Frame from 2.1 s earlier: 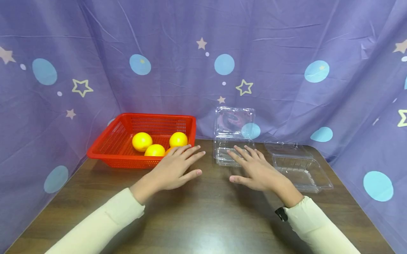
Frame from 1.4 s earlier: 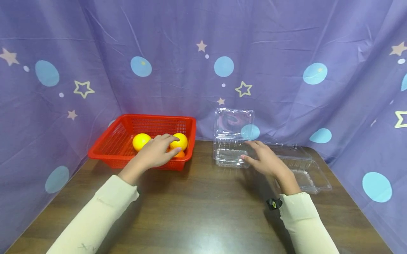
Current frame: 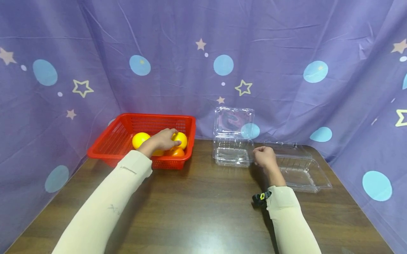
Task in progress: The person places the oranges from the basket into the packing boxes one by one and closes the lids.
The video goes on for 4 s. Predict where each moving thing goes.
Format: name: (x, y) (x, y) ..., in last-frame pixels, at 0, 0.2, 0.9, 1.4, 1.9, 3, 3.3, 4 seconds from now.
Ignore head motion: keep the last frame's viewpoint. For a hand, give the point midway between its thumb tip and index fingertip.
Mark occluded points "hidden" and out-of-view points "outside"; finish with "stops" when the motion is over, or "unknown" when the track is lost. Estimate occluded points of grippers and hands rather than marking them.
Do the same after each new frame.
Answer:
yellow orange: (181, 140) (180, 141) (182, 141) (182, 141) (179, 133) (192, 121) (202, 121) (218, 135)
left hand: (175, 137) (175, 137) (180, 139) (180, 140) (179, 134) (193, 123) (203, 123) (220, 136)

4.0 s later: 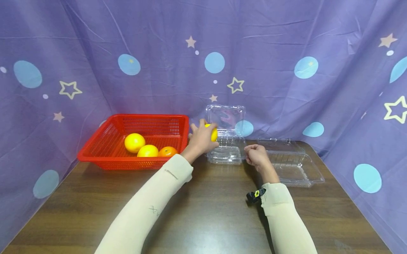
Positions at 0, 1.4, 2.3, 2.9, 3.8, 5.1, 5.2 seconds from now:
yellow orange: (211, 133) (219, 142) (220, 143) (217, 146) stops
left hand: (213, 134) (219, 144) (220, 143) (212, 135) (178, 131) (168, 151) (169, 152)

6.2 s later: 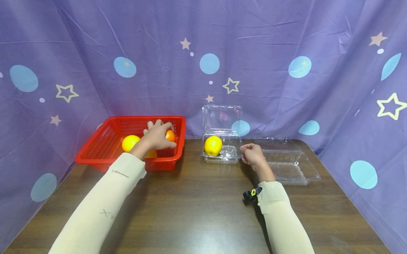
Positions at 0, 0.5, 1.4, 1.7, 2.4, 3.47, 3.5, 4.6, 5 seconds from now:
dark orange tangerine: (169, 136) (176, 127) (213, 134) (224, 138) (232, 145) (231, 149) stops
left hand: (170, 138) (178, 128) (213, 135) (224, 139) (231, 145) (227, 140) (227, 139) (201, 122) (200, 120)

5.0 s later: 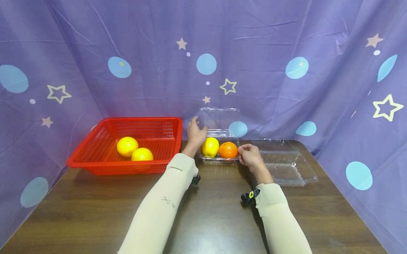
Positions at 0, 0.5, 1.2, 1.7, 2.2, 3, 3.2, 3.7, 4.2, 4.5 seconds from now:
clear plastic clamshell box: (219, 139) (220, 141) (220, 146) (221, 149) stops
left hand: (197, 121) (199, 118) (201, 134) (199, 144) (200, 151) (202, 157) stops
right hand: (234, 148) (234, 148) (234, 148) (238, 146) (235, 151) (232, 159) stops

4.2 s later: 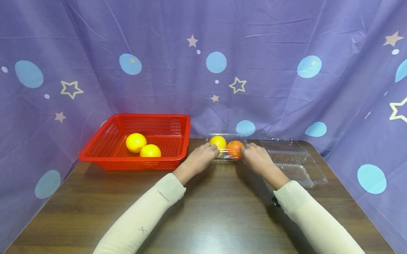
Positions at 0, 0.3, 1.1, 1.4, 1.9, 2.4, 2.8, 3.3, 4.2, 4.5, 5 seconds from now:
clear plastic clamshell box: (227, 148) (227, 148) (227, 148) (227, 147) (226, 146) (224, 143) (224, 141) stops
left hand: (210, 156) (210, 155) (209, 156) (212, 152) (213, 151) (211, 147) (210, 145) stops
right hand: (240, 158) (241, 157) (240, 157) (237, 154) (234, 152) (232, 147) (231, 144) (231, 144) (242, 145) (251, 145) (273, 146)

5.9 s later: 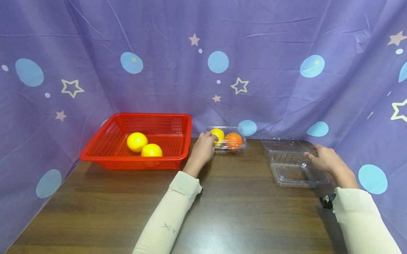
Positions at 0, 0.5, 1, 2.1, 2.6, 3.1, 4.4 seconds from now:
clear plastic clamshell box: (294, 162) (294, 162) (294, 162) (291, 160) (289, 159) (292, 160) (291, 151)
right hand: (305, 149) (302, 153) (299, 154) (298, 154) (297, 154) (300, 157) (296, 151)

